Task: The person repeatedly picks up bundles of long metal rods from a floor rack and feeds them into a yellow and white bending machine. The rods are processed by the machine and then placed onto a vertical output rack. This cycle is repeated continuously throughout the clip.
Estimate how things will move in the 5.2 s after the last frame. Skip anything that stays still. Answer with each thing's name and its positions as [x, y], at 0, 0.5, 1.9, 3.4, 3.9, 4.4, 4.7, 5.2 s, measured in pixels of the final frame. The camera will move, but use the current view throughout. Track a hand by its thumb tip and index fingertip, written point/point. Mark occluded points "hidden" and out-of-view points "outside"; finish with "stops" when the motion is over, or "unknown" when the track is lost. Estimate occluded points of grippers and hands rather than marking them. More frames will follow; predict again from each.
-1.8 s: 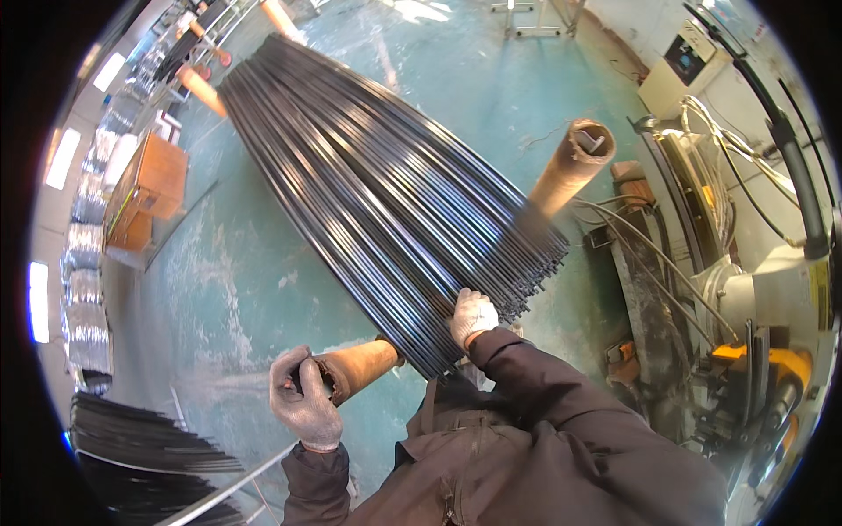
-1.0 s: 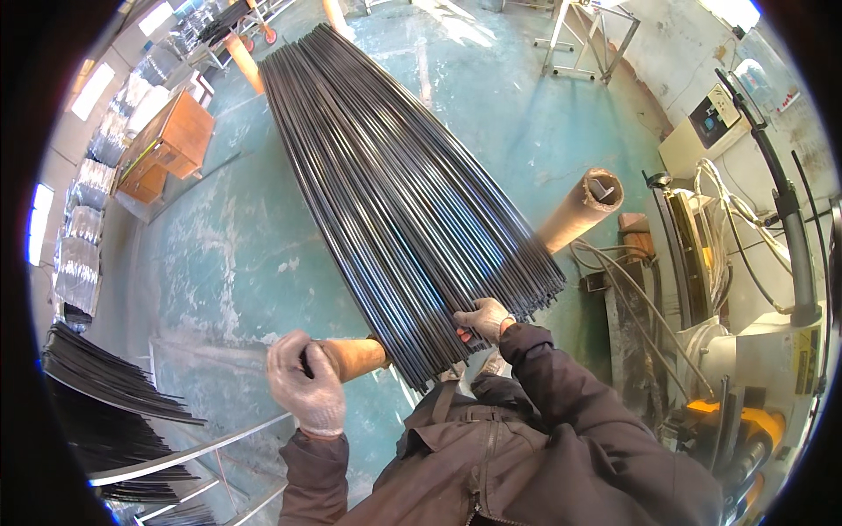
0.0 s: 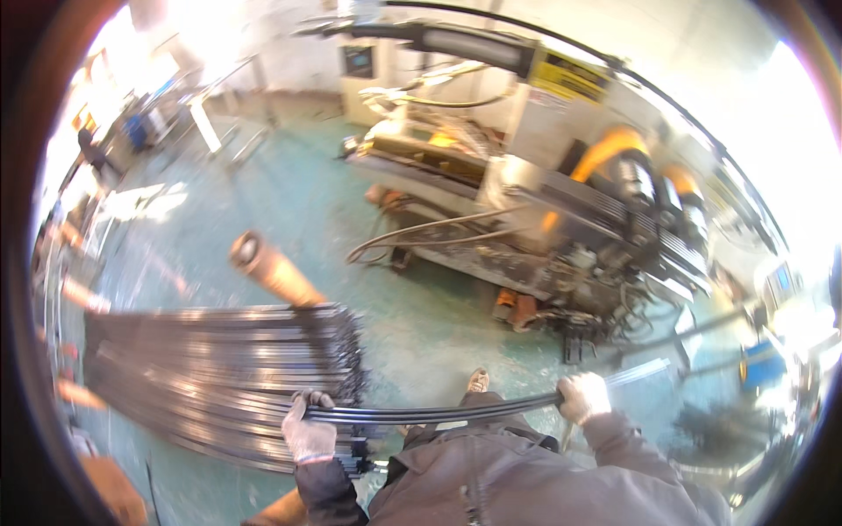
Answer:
bundle of long dark metal rods: [362, 416] [560, 310] [628, 238] [659, 219] [654, 220] [672, 262] [656, 296] [646, 291]
left hand: [296, 394]/[299, 393] [411, 229]/[409, 213] [428, 132]/[440, 137] [396, 137]/[409, 139] [302, 118]/[305, 116] [290, 115]/[299, 120] [287, 141]/[302, 144] [442, 225]/[443, 221]
right hand: [564, 399]/[566, 396] [654, 339]/[651, 325] [641, 242]/[637, 244] [596, 325]/[590, 330] [549, 371]/[546, 376] [547, 338]/[541, 351] [555, 318]/[551, 328] [570, 342]/[571, 349]

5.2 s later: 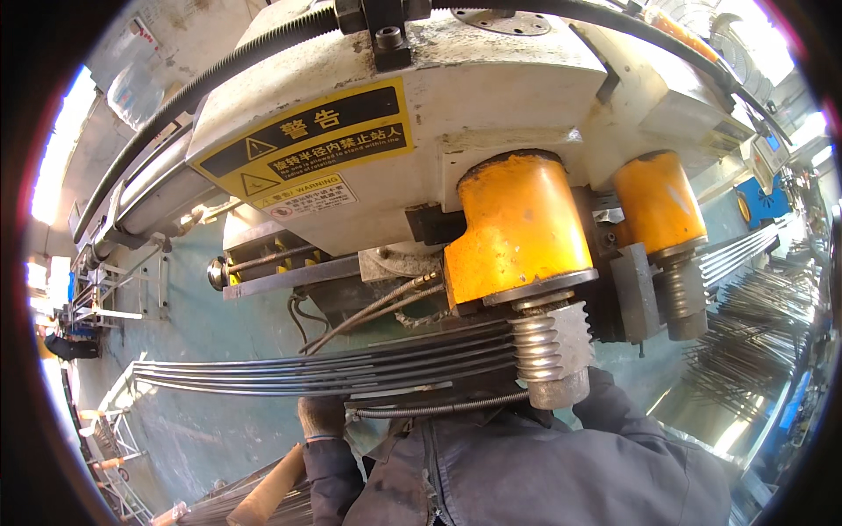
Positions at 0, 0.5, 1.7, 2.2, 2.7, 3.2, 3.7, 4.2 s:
bundle of long dark metal rods: [618, 318] [595, 295] [612, 338] [624, 363] [629, 353] [625, 345] [623, 353] [625, 366]
left hand: [331, 387]/[330, 374] [293, 365]/[312, 364] [67, 342]/[73, 289] unknown
right hand: [545, 363]/[549, 362] [555, 370]/[555, 367] [630, 279]/[623, 265] [624, 276]/[617, 260] [611, 275]/[611, 255] [595, 280]/[599, 255] [593, 279]/[606, 256] [603, 281]/[605, 269]

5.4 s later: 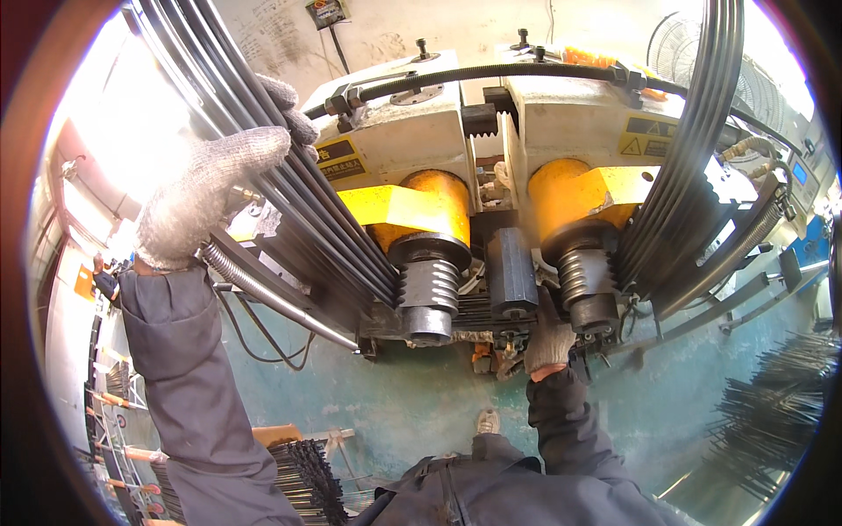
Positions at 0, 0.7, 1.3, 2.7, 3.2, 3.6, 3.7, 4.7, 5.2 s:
bundle of long dark metal rods: [493, 316] [450, 483] outside hidden hidden hidden hidden hidden hidden
left hand: [279, 135]/[294, 97] [203, 483]/[180, 461] unknown
right hand: [534, 310]/[540, 279] [549, 384]/[547, 372] outside unknown

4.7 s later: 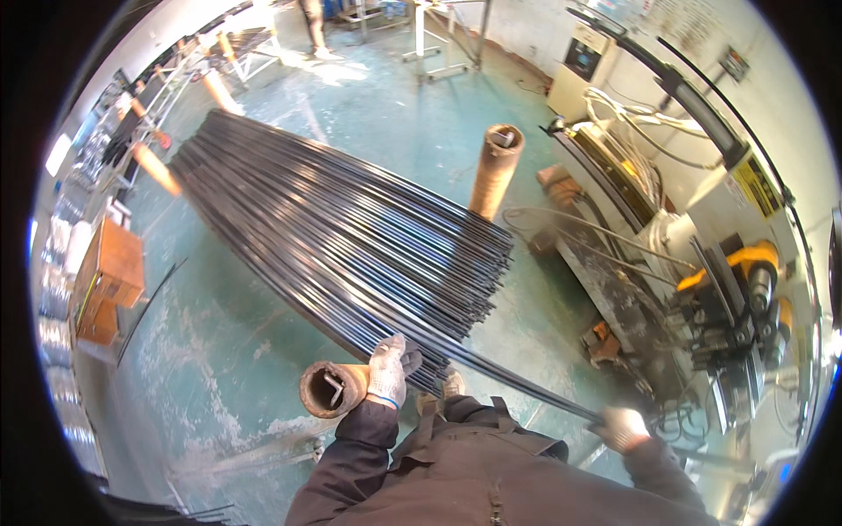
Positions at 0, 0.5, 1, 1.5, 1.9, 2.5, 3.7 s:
bundle of long dark metal rods: [388, 322] [474, 383] [680, 341] [726, 331] [739, 325] [729, 330] [749, 350]
left hand: [401, 337]/[405, 341] [451, 346]/[453, 347] [689, 260]/[682, 249] [651, 156]/[647, 159] [662, 178]/[663, 186] [650, 156]/[654, 166] [665, 175]/[668, 186]
right hand: [587, 430]/[602, 426] [610, 460]/[614, 459] [694, 423]/[697, 412] [739, 383]/[734, 379] [747, 346]/[743, 339] [734, 347]/[729, 343] [684, 397]/[690, 394]

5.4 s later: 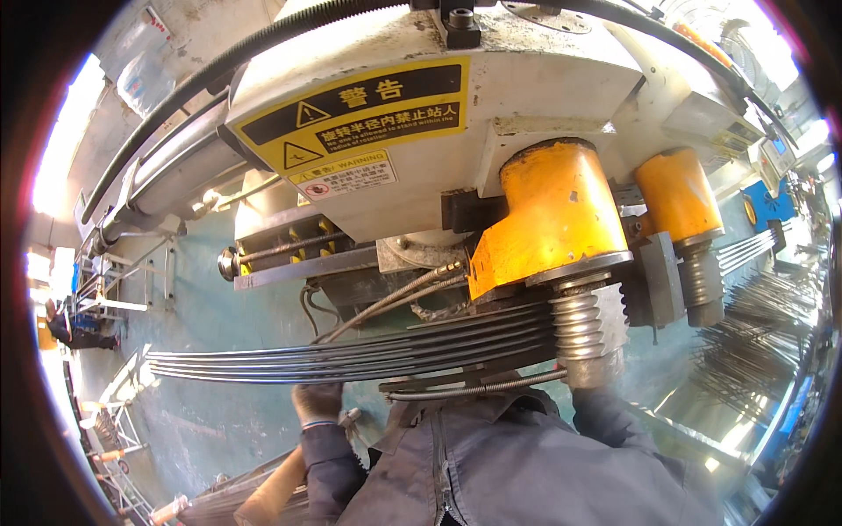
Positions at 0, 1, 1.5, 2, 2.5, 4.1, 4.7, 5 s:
bundle of long dark metal rods: [645, 302] [615, 306] [609, 296] [624, 314] [650, 337] [648, 329] [634, 328] [635, 305]
left hand: [314, 369]/[314, 358] [266, 358]/[280, 334] [239, 355]/[232, 332] [75, 267]/[99, 208] unknown
right hand: [561, 359]/[559, 365] [645, 325]/[634, 308] [654, 286]/[637, 269] [648, 266]/[635, 249] [648, 262]/[640, 245] [628, 257]/[624, 241] [616, 254]/[612, 243] [600, 257]/[601, 236]

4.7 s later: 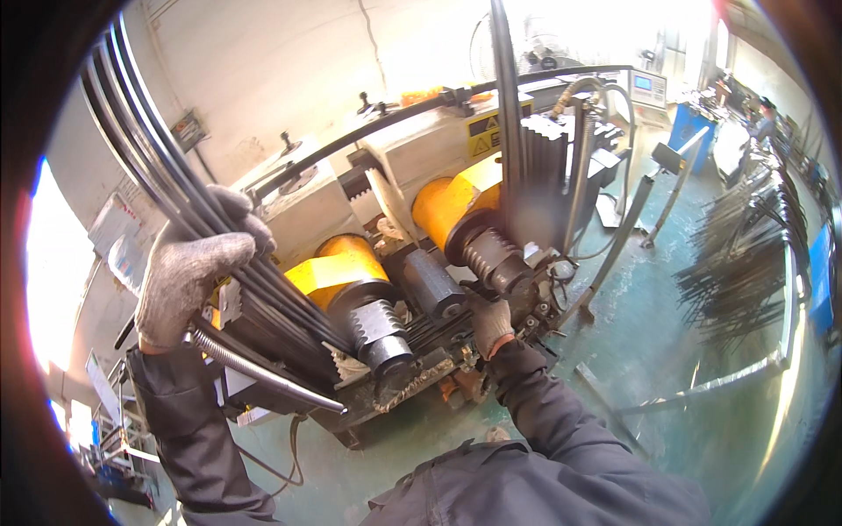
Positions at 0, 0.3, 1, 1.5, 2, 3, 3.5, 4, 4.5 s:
bundle of long dark metal rods: [437, 331] [450, 317] [452, 318] [443, 330] outside hidden hidden hidden hidden
left hand: [242, 244]/[246, 202] [249, 242]/[259, 223] [254, 240]/[260, 226] [235, 311]/[214, 277] unknown
right hand: [464, 292]/[461, 286] [473, 302]/[466, 287] [465, 303]/[458, 295] [471, 307]/[466, 296] [454, 406]/[444, 384] unknown

